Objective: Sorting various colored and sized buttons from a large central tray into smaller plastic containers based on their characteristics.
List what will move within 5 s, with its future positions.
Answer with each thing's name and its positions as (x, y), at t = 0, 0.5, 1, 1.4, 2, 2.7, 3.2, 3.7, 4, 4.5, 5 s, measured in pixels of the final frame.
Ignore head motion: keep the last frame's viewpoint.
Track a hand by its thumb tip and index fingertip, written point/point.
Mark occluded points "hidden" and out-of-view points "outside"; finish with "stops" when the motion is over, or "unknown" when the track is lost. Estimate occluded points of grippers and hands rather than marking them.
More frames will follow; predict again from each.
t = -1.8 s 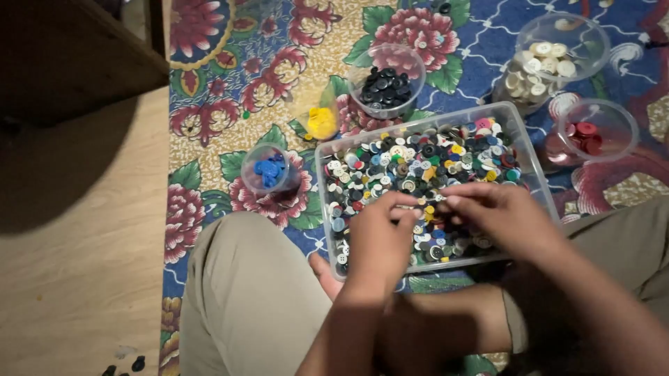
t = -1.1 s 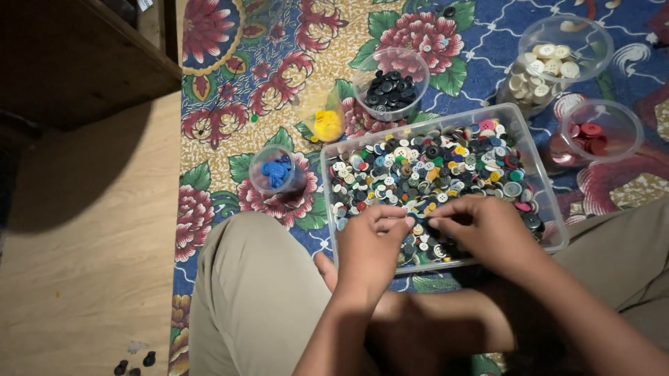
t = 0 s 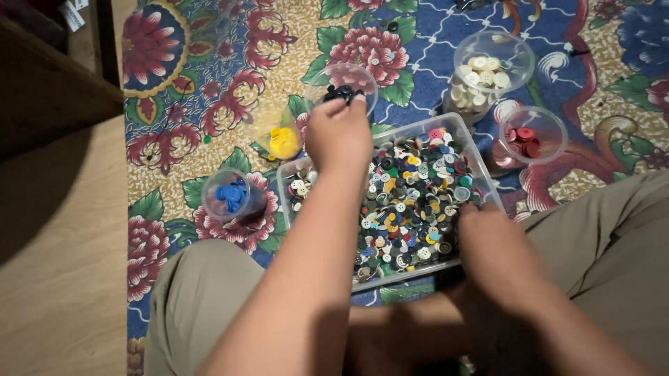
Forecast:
round black button: hidden hidden (414, 195) (392, 175) hidden hidden hidden hidden hidden hidden hidden
black button: hidden hidden hidden hidden hidden hidden hidden hidden (414, 186) (420, 182) (392, 230)
left hand: (363, 103)/(349, 107) (369, 202)/(365, 195) (411, 215)/(408, 197) (368, 220)/(359, 216) (352, 259)/(336, 222) (353, 260)/(340, 231) (374, 254)/(346, 227) (384, 240)/(351, 220) (371, 250)/(347, 225) (359, 243)/(341, 222) (389, 240)/(392, 237)
right hand: (474, 235)/(470, 222) (465, 221)/(453, 205) (435, 202)/(425, 189) (407, 172)/(400, 175) (438, 220)/(439, 198) (483, 237)/(478, 236) (413, 252)/(429, 240) (423, 232)/(421, 197) (422, 197)/(418, 174) (427, 190)/(421, 187) (404, 234)/(396, 235)

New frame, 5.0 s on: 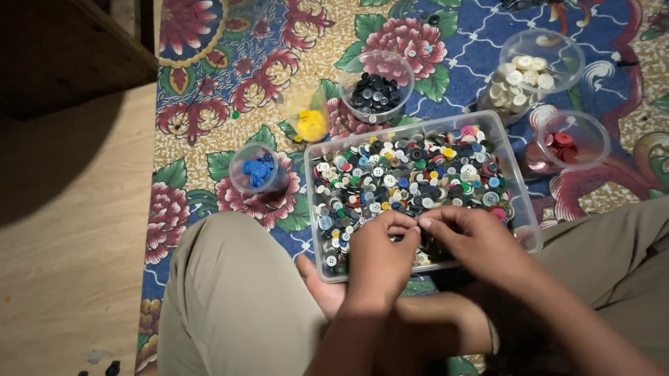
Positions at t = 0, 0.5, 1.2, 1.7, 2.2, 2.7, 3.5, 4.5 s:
black button: hidden hidden hidden hidden hidden hidden (389, 231) (377, 238)
left hand: (414, 232)/(416, 229) (390, 154)/(390, 166) (395, 241)/(401, 244) (349, 217)/(354, 201) (378, 242)/(383, 230) (380, 255)/(387, 254) (395, 236)/(389, 235) (377, 246)/(372, 239)
right hand: (428, 227)/(419, 227) (449, 211)/(441, 204) (421, 244)/(411, 248) (471, 193)/(463, 184) (441, 227)/(437, 220) (444, 216)/(432, 210) (442, 190)/(435, 181) (421, 183)/(424, 180)

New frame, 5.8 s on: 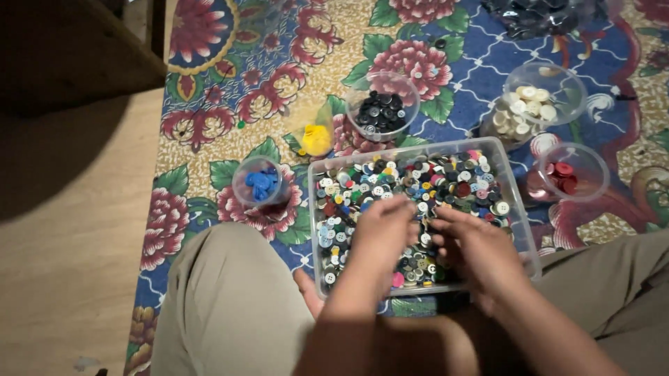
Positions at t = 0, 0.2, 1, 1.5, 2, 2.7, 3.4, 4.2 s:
left hand: (409, 210)/(408, 199) (391, 240)/(379, 217) (385, 262)/(357, 219) (423, 242)/(416, 205) (351, 264)/(335, 243) (406, 244)/(386, 202) (363, 277)/(358, 267) (371, 269)/(371, 257)
right hand: (450, 228)/(439, 212) (458, 231)/(450, 204) (414, 285)/(403, 285) (451, 260)/(427, 239) (425, 289)/(392, 280) (468, 260)/(427, 236) (468, 276)/(435, 268) (412, 270)/(399, 240)

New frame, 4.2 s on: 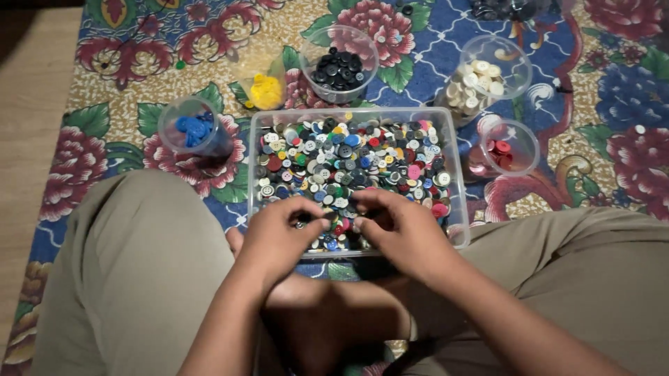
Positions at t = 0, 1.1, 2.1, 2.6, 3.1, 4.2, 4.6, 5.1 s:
dark gray button: hidden (391, 196) (379, 185) hidden hidden hidden hidden hidden
left hand: (322, 228)/(323, 218) (330, 226)/(339, 190) (333, 229)/(326, 217) (331, 230)/(331, 220) (280, 203)/(288, 179) (354, 218)/(355, 207) (355, 216)/(360, 211) (350, 227)/(345, 223)
right hand: (363, 230)/(353, 201) (399, 201)/(390, 198) (388, 186)/(383, 181) (386, 94)/(387, 82) (377, 222)/(355, 212) (401, 215)/(385, 201) (411, 217)/(397, 203) (379, 166)/(366, 155)

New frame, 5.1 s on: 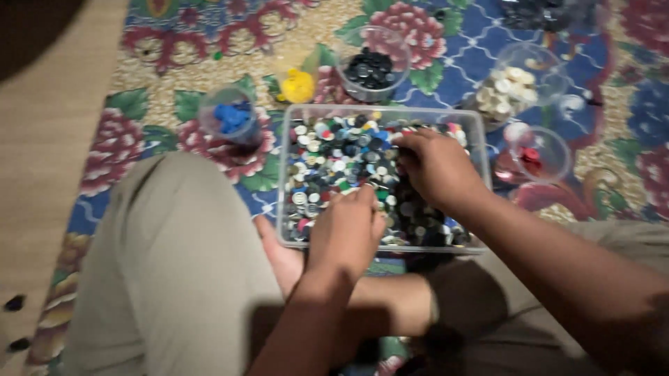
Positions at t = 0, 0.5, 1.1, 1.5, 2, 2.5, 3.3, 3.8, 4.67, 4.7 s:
left hand: (378, 217)/(372, 214) (337, 156)/(336, 153) (330, 125)/(338, 123) (387, 205)/(373, 173) (424, 202)/(421, 187) (423, 206)/(417, 199) (414, 202)/(411, 188) (425, 215)/(424, 208) (397, 192)/(396, 183) (396, 192)/(396, 183)
right hand: (409, 162)/(397, 150) (416, 183)/(408, 180) (432, 176)/(424, 169) (440, 190)/(427, 176) (452, 196)/(438, 183) (466, 196)/(451, 182) (443, 196)/(442, 192) (458, 199)/(455, 194) (406, 195)/(398, 191) (405, 196)/(396, 191)

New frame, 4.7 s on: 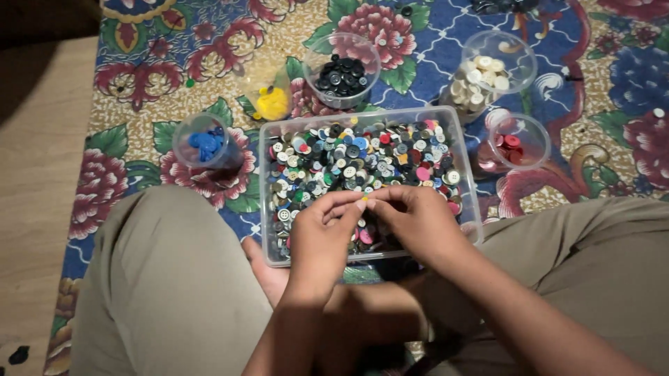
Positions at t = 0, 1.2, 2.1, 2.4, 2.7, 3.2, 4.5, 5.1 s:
left hand: (363, 206)/(363, 196) (364, 240)/(341, 202) (355, 248)/(348, 234) (337, 185)/(320, 151) (363, 182)/(353, 154) (336, 224)/(331, 218) (305, 224)/(309, 218) (310, 225)/(319, 225)
right hand: (373, 209)/(366, 205) (391, 216)/(385, 191) (394, 222)/(393, 206) (402, 222)/(394, 211) (424, 215)/(410, 206) (371, 208)/(356, 186) (341, 228)/(338, 221) (365, 222)/(364, 199)

